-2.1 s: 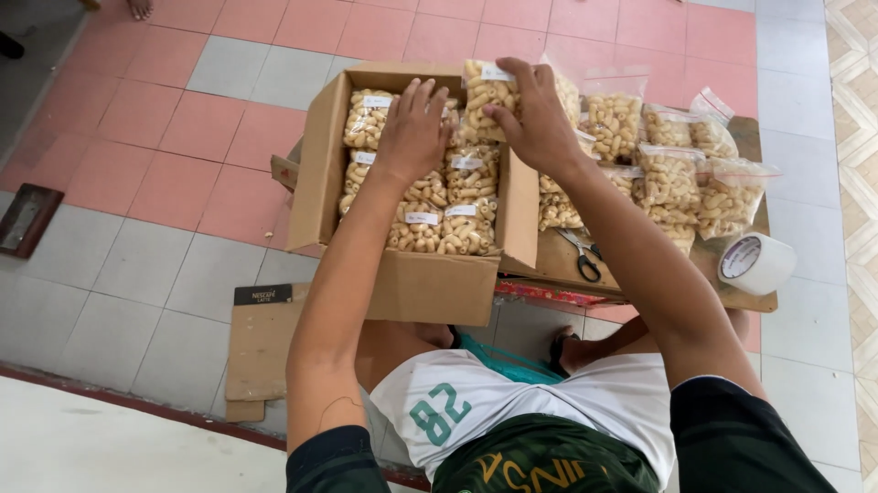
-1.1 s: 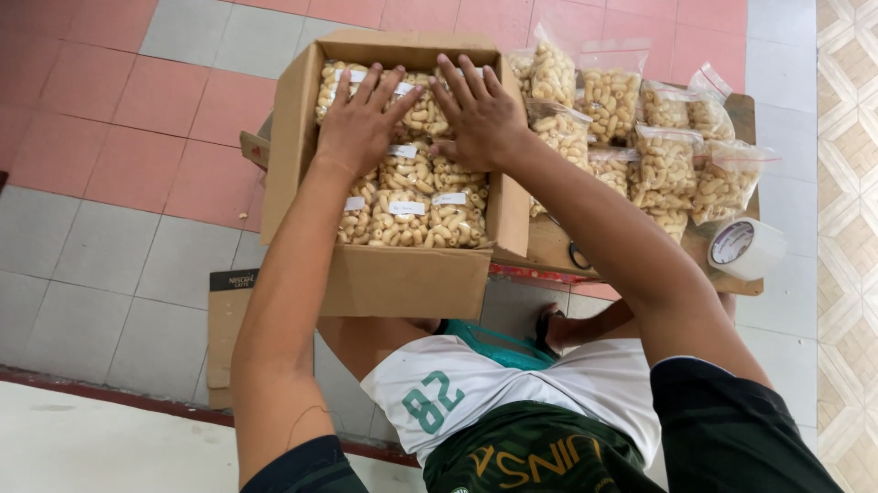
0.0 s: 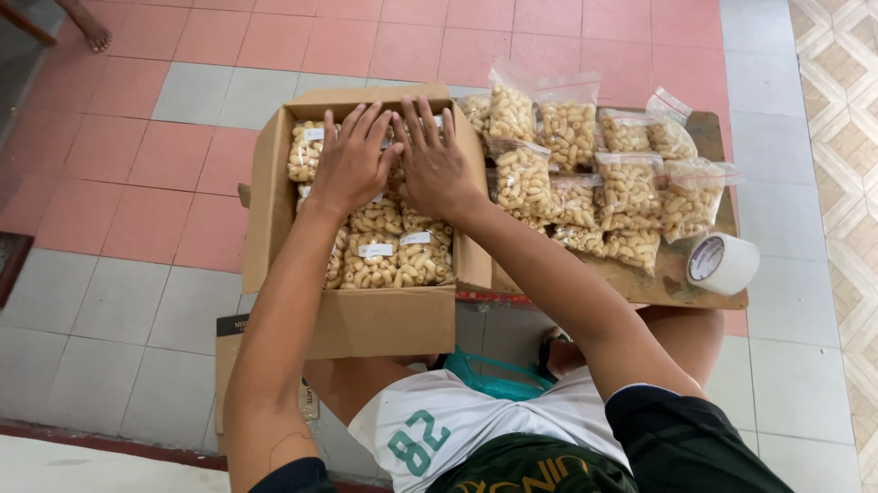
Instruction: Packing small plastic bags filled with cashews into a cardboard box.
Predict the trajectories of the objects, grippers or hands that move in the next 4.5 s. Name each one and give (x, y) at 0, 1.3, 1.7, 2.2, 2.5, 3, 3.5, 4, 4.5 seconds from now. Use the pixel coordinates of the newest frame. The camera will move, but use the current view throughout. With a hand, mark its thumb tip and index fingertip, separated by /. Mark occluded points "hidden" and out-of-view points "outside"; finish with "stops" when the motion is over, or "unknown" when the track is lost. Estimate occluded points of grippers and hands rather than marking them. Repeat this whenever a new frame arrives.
left hand: (402, 145)/(390, 113) (448, 95)/(458, 91) (444, 103)/(427, 89) (297, 156)/(292, 115) (289, 155)/(291, 115) (438, 113)/(423, 82) (441, 121)/(428, 90) (446, 118)/(425, 80) (470, 149)/(420, 79)
right hand: (393, 184)/(394, 117) (419, 167)/(442, 96) (414, 158)/(440, 96) (410, 140)/(450, 98) (412, 140)/(450, 97) (428, 147)/(450, 97) (425, 146)/(440, 104) (505, 197)/(542, 153) (512, 203)/(523, 179)

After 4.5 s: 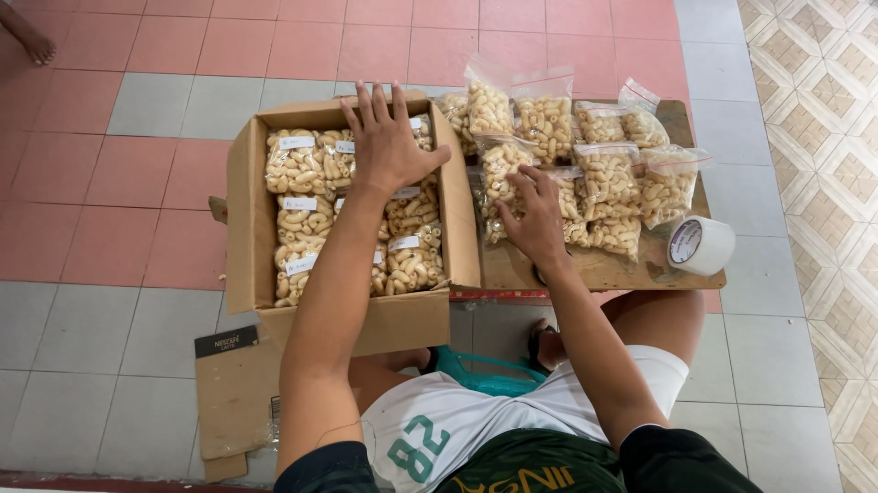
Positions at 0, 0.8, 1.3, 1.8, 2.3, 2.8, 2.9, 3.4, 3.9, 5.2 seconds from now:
labeled plastic bag of cashews: (506, 173) (545, 174) (601, 156) (553, 158) (544, 158) (549, 170) (548, 170) (548, 172) (555, 172) (543, 163)
left hand: (452, 151)/(396, 83) (452, 150)/(395, 85) (555, 136)/(534, 185) (530, 117)/(541, 122) (546, 125)/(555, 131) (549, 157)/(554, 152) (553, 156)/(558, 151) (552, 155)/(559, 149) (565, 174)/(562, 150) (542, 134)/(540, 112)
right hand: (497, 201)/(506, 177) (561, 193)/(559, 180) (631, 188)/(604, 164) (568, 196)/(572, 170) (561, 155)/(560, 160) (572, 156)/(571, 173) (578, 159)/(578, 171) (566, 157)/(580, 160) (600, 154)/(597, 154) (524, 188)/(550, 137)

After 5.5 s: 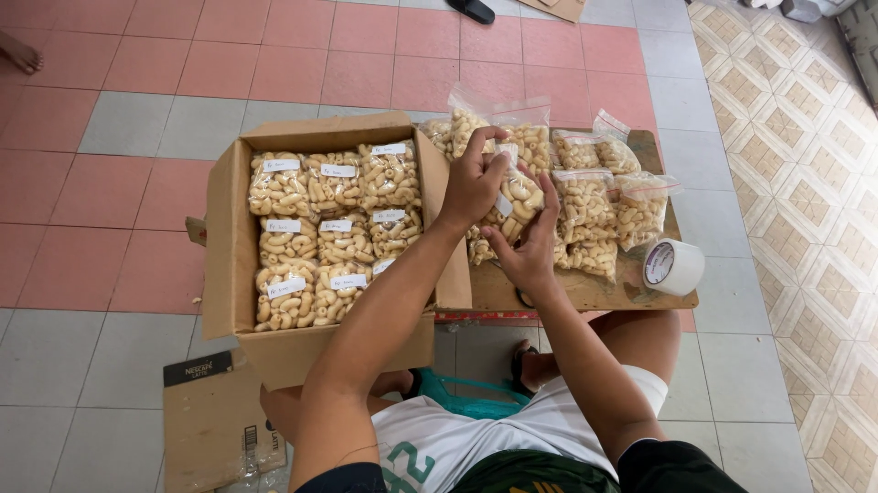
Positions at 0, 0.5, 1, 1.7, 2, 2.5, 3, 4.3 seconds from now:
labeled plastic bag of cashews: (513, 196) (551, 168) (541, 166) (556, 165) (506, 137) (310, 214) (335, 232) (335, 250)
left hand: (504, 158)/(508, 137) (537, 172)/(535, 144) (531, 167)/(520, 134) (542, 178)/(532, 148) (482, 149)/(475, 125) (286, 222)/(266, 210) (313, 238)/(301, 233) (386, 267)/(348, 194)
right hand: (480, 226)/(545, 172) (543, 184)/(595, 152) (546, 184)/(568, 158) (559, 172)/(576, 158) (515, 139)/(522, 127) (300, 206)/(329, 204) (324, 230)/(362, 232) (350, 260)/(340, 181)

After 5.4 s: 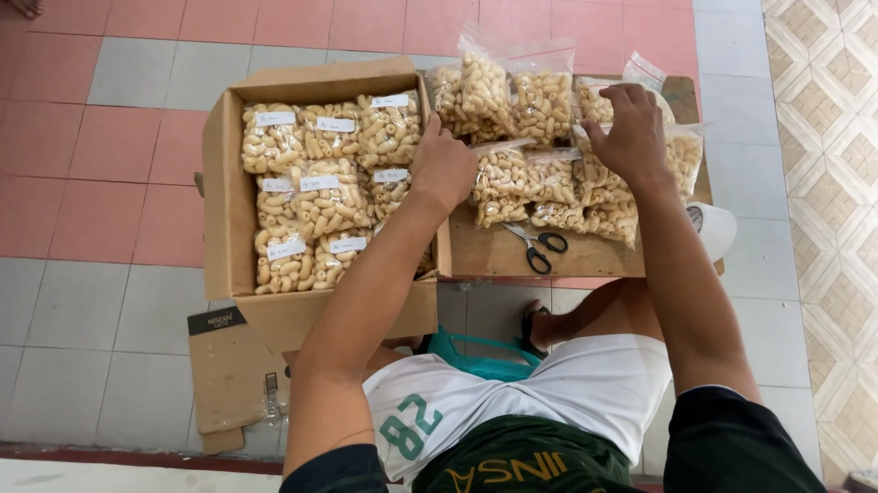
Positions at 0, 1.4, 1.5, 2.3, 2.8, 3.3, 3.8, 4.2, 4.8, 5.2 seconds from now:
labeled plastic bag of cashews: (606, 162) (601, 130) (581, 133) (545, 141) (539, 167) (519, 162) (515, 199) (518, 193) (539, 191) (523, 192)
left hand: (459, 174)/(448, 192) (566, 170)/(548, 134) (575, 155)/(559, 140) (544, 123)/(546, 105) (546, 140)/(550, 157) (526, 110)/(536, 121) (542, 166)/(547, 173) (544, 145)/(548, 150) (551, 195)/(551, 177) (554, 183)/(533, 166)
right hand: (585, 127)/(602, 96) (591, 141)/(614, 134) (569, 150)/(589, 151) (571, 124)/(616, 92) (586, 152)/(588, 153) (555, 192)/(562, 175) (559, 194)/(556, 189) (553, 194)/(550, 194) (573, 192)/(587, 183) (557, 196)/(566, 181)

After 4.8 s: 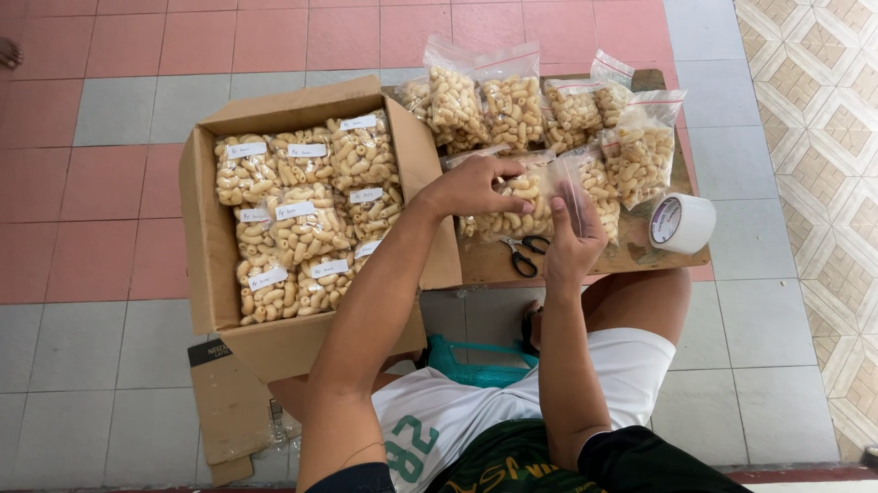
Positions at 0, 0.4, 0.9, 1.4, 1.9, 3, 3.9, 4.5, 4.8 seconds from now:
labeled plastic bag of cashews: (519, 200) (503, 202) (498, 200) (548, 194) (530, 186) (545, 199) (357, 198) (356, 220) (363, 209)
left hand: (530, 204)/(530, 184) (533, 191)/(511, 175) (524, 175)/(501, 164) (519, 149)/(517, 148) (527, 198)/(531, 145) (527, 177)/(509, 153) (328, 240)/(302, 188) (328, 244)/(308, 197) (321, 243)/(306, 196)
right hand: (553, 199)/(565, 188) (537, 203)/(543, 189) (463, 227)/(523, 171) (571, 217)/(594, 201) (532, 205)/(592, 176) (539, 205)/(564, 175) (377, 213)/(366, 163) (340, 273)/(313, 215) (356, 254)/(329, 201)

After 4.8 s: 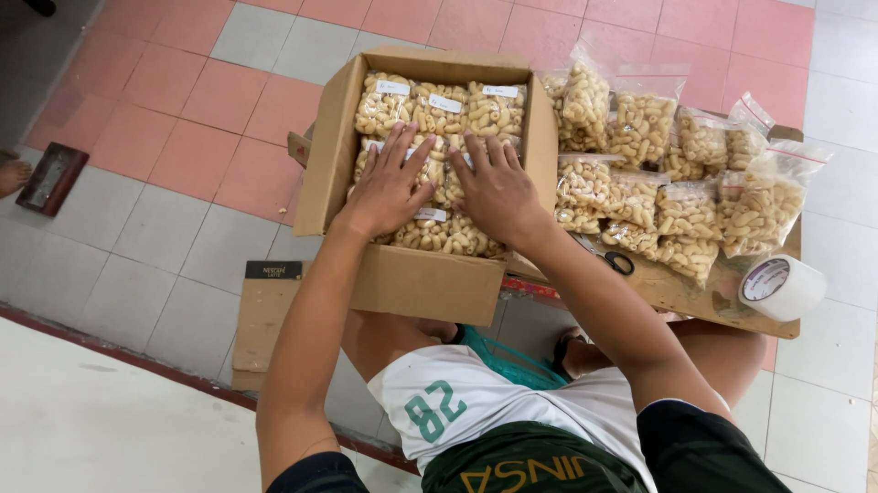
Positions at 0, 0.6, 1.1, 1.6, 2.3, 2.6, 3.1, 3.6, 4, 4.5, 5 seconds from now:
labeled plastic bag of cashews: (766, 205) (766, 205) (766, 205) (766, 205) (766, 205) (766, 205) (766, 205) (771, 188) (700, 178) (625, 190) (620, 189)
left hand: (436, 184)/(435, 139) (434, 159)/(434, 110) (453, 143)/(437, 103) (453, 141)/(438, 101) (526, 152)/(515, 79) (614, 151)/(611, 89) (600, 156)/(598, 151) (606, 165)/(595, 159) (634, 155)/(640, 133) (635, 149)/(650, 113) (630, 136)/(643, 120)
right hand: (457, 207)/(452, 151) (435, 159)/(448, 100) (427, 175)/(453, 112) (425, 175)/(454, 112) (540, 144)/(557, 108) (648, 152)/(676, 119) (794, 159)/(870, 145) (744, 192)/(822, 173) (686, 187)/(712, 158) (634, 195)/(629, 171) (620, 212)/(630, 193)

